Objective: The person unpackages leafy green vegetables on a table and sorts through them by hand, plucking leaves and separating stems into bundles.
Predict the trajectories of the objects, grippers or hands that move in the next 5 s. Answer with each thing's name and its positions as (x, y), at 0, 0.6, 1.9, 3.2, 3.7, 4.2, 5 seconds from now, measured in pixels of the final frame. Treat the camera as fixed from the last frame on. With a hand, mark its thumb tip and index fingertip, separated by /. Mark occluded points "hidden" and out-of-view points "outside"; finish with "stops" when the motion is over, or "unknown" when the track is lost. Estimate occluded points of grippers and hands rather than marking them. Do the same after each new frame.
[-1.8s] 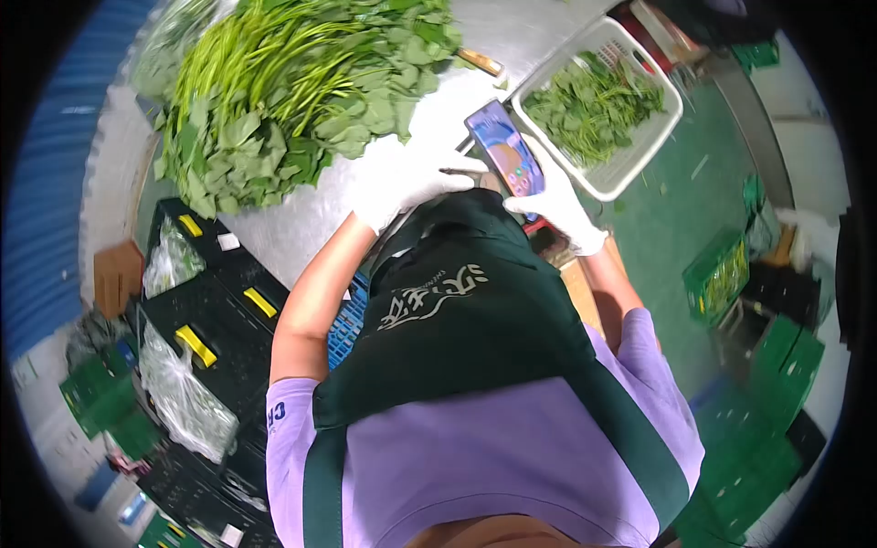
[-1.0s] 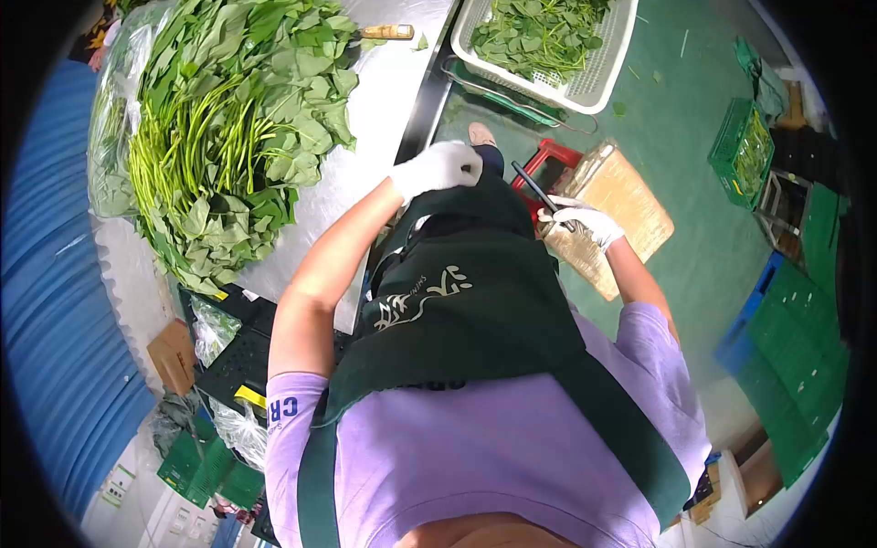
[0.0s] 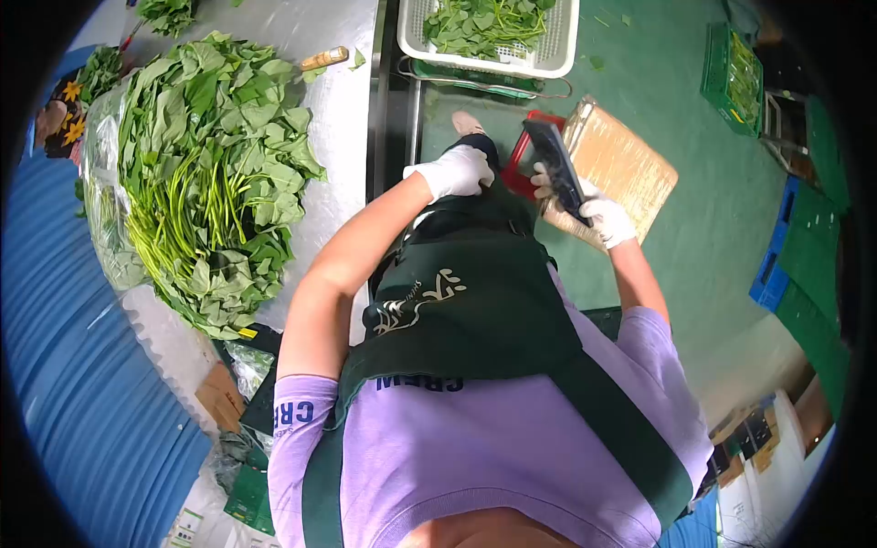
dark blue smartphone: (558, 170) (552, 218) hidden hidden hidden hidden hidden
clear plastic bag: (104, 158) (104, 158) (104, 158) (104, 158) (104, 158) (104, 158) (117, 186)
left hand: (477, 191)/(482, 185) (451, 244)/(443, 250) (362, 543)/(291, 503) (252, 222)/(243, 224) (314, 269)/(309, 270) (304, 279)/(302, 278) (157, 301)/(150, 300)
right hand: (583, 215)/(544, 169) (584, 243)/(555, 219) (552, 175)/(547, 160) (140, 237)/(122, 247) (148, 248)/(131, 266) (165, 251)/(145, 261) (106, 176)/(90, 168)

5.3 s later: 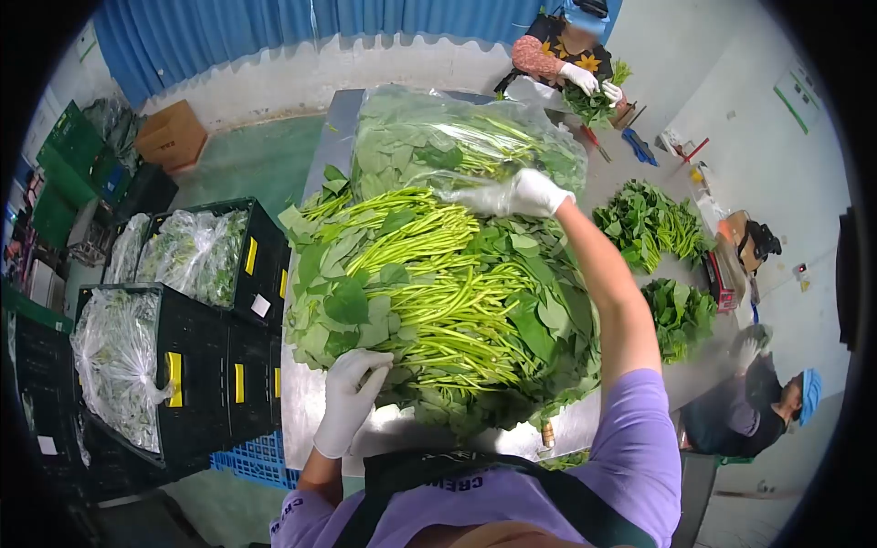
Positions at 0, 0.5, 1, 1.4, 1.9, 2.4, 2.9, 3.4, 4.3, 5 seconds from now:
clear plastic bag: (491, 199) (764, 80) (372, 414) (316, 473) (326, 484) (311, 499) outside outside stops
left hand: (385, 370)/(388, 361) (410, 389)/(412, 379) (358, 490)/(359, 454) outside/(278, 535) outside/(322, 547) outside outside outside (341, 498)/(350, 495) (353, 465)/(361, 459)

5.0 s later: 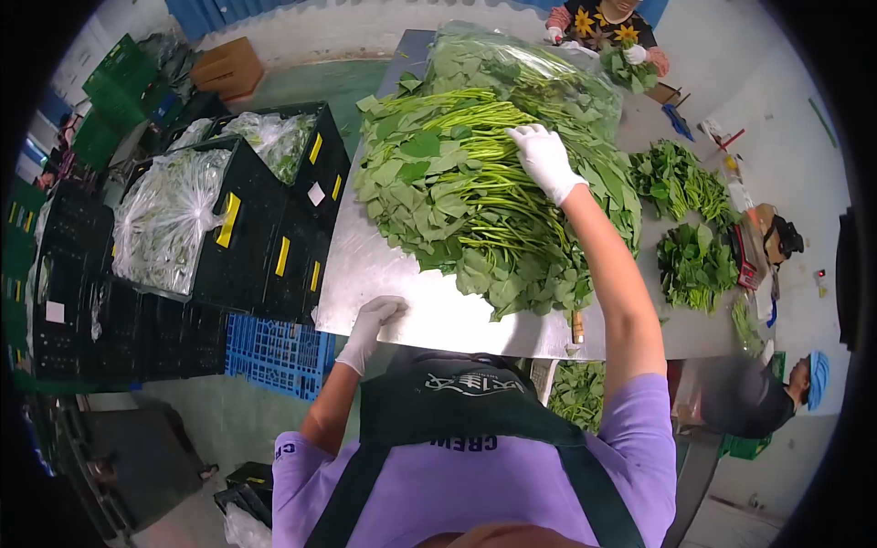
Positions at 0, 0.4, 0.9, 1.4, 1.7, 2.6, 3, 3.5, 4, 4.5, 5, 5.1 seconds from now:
bunch of leafy green stems: hidden (486, 114) (607, 142) (611, 195) (573, 198) (617, 216) (626, 242) (613, 228) (386, 154) (303, 215) (300, 232) (293, 227)
left hand: (393, 305)/(402, 303) (403, 304)/(408, 301) (470, 263)/(479, 260) (591, 221)/(596, 219) (598, 227)/(599, 212) (628, 269)/(634, 257) (615, 282)/(620, 277) (611, 282)/(615, 274) (452, 194)/(454, 171) (367, 252)/(373, 236) (353, 246)/(377, 244) (358, 241)/(381, 241)
right hand: (523, 144)/(511, 131) (518, 124)/(518, 124) (611, 208)/(592, 208) (600, 277)/(584, 273) (602, 288)/(609, 274) (646, 323)/(647, 300) (597, 309)/(591, 298) (619, 328)/(616, 320) (678, 284)/(658, 263) (509, 120)/(504, 106) (499, 112)/(500, 109) (547, 94)/(544, 94)

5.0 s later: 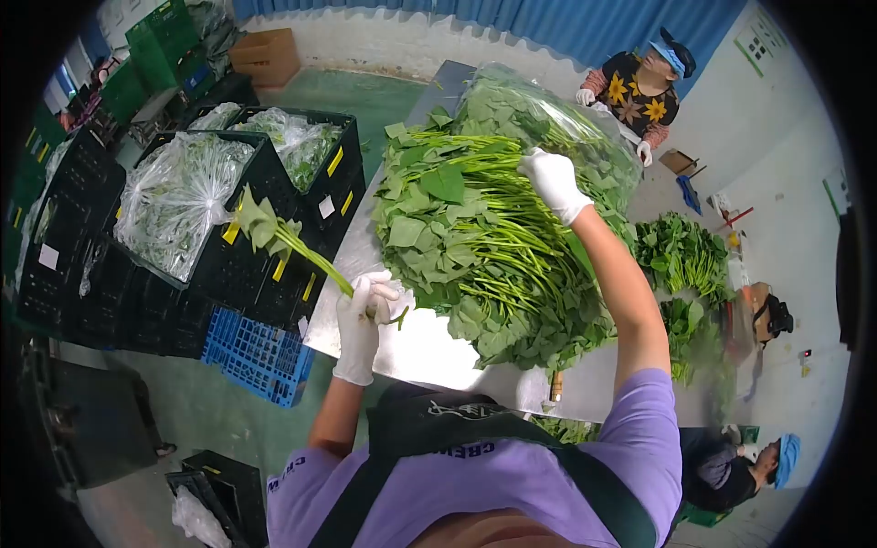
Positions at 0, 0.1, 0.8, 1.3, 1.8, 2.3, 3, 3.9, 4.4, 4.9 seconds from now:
bunch of leafy green stems: (312, 256) (307, 250) (470, 232) (513, 243) (515, 243) (510, 233) (508, 264) (540, 240) (539, 254) (574, 278)
left hand: (362, 281)/(385, 283) (368, 278)/(389, 281) (506, 279)/(519, 283) (550, 294)/(557, 289) (553, 292)/(556, 291) (541, 258)/(550, 260) (550, 304)/(558, 296) (566, 268)/(570, 267) (566, 297)/(570, 291) (594, 335)/(598, 327)
right hand: (524, 172)/(526, 169) (575, 167)/(572, 165) (624, 302)/(621, 288) (591, 322)/(579, 310) (552, 337)/(547, 321) (662, 458)/(664, 433) (568, 354)/(558, 351) (663, 380)/(660, 369) (591, 357)/(578, 352) (573, 372)/(576, 357)

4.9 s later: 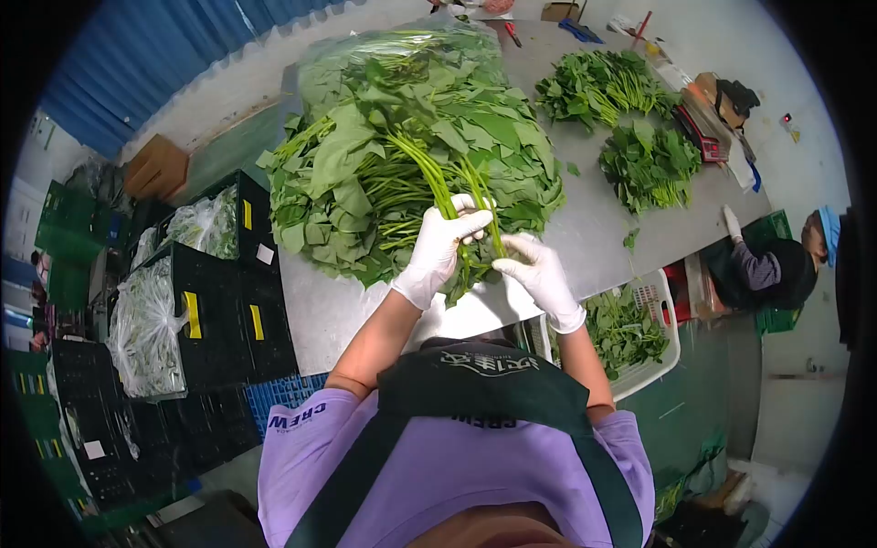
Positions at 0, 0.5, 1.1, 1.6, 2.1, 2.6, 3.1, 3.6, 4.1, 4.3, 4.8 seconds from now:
bunch of leafy green stems: (432, 178) (430, 189) (274, 255) (283, 250) (410, 173) (395, 166) (472, 163) (308, 218) (268, 259) (264, 260) (317, 202)
left hand: (486, 218)/(490, 207) (500, 229)/(498, 224) (326, 247)/(342, 245) (343, 238)/(358, 233) (472, 193)/(477, 179) (475, 184)/(470, 178) (514, 213)/(517, 208) (360, 222)/(364, 202) (314, 260)/(325, 241) (309, 251)/(320, 240) (371, 203)/(384, 197)
right hand: (498, 265)/(496, 248) (555, 253)/(540, 248) (431, 110)/(413, 91) (537, 109)/(529, 113) (502, 231)/(496, 222) (644, 248)/(641, 233) (575, 222)/(565, 217) (544, 148)/(533, 138) (369, 116)/(368, 117) (374, 88)/(370, 82) (496, 151)/(485, 154)

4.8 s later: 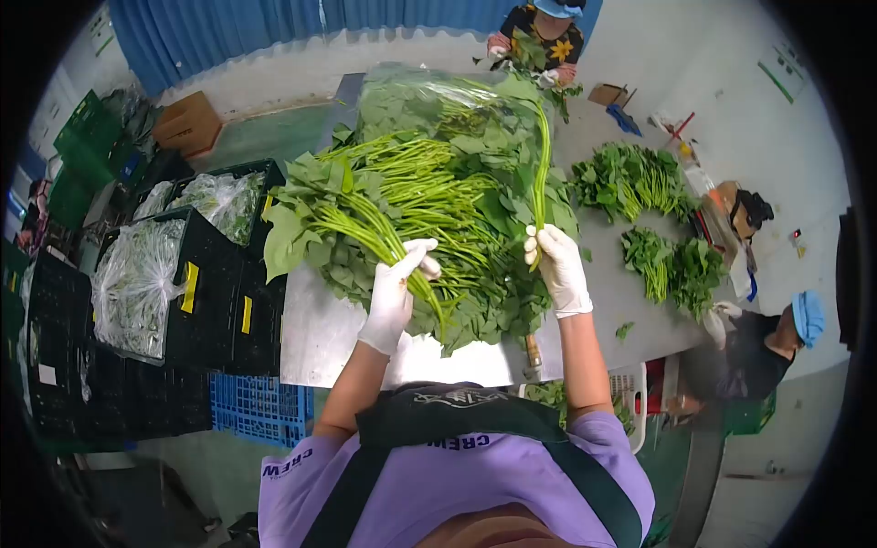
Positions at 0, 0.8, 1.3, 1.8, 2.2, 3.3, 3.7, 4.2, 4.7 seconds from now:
bunch of leafy green stems: (367, 230) (446, 235) (399, 227) (331, 240) (285, 276) (375, 253) (378, 255) (385, 245) (380, 226)
handful of leafy green stems: hidden hidden hidden (430, 183) (401, 192) (518, 215) (515, 215) (527, 249) (527, 249)
left hand: (419, 249)/(431, 246) (497, 277)/(497, 266) (451, 239)/(449, 230) (384, 253)/(389, 245) (345, 278)/(348, 268) (432, 269)/(437, 263) (436, 272)/(438, 265) (435, 256)/(439, 252) (426, 243)/(425, 236)
right hand: (541, 233)/(529, 232) (494, 297)/(486, 275) (631, 309)/(625, 300) (586, 268)/(581, 251) (433, 211)/(430, 182) (555, 249)/(564, 242) (548, 237)/(551, 235) (504, 273)/(491, 261) (473, 303)/(468, 287)

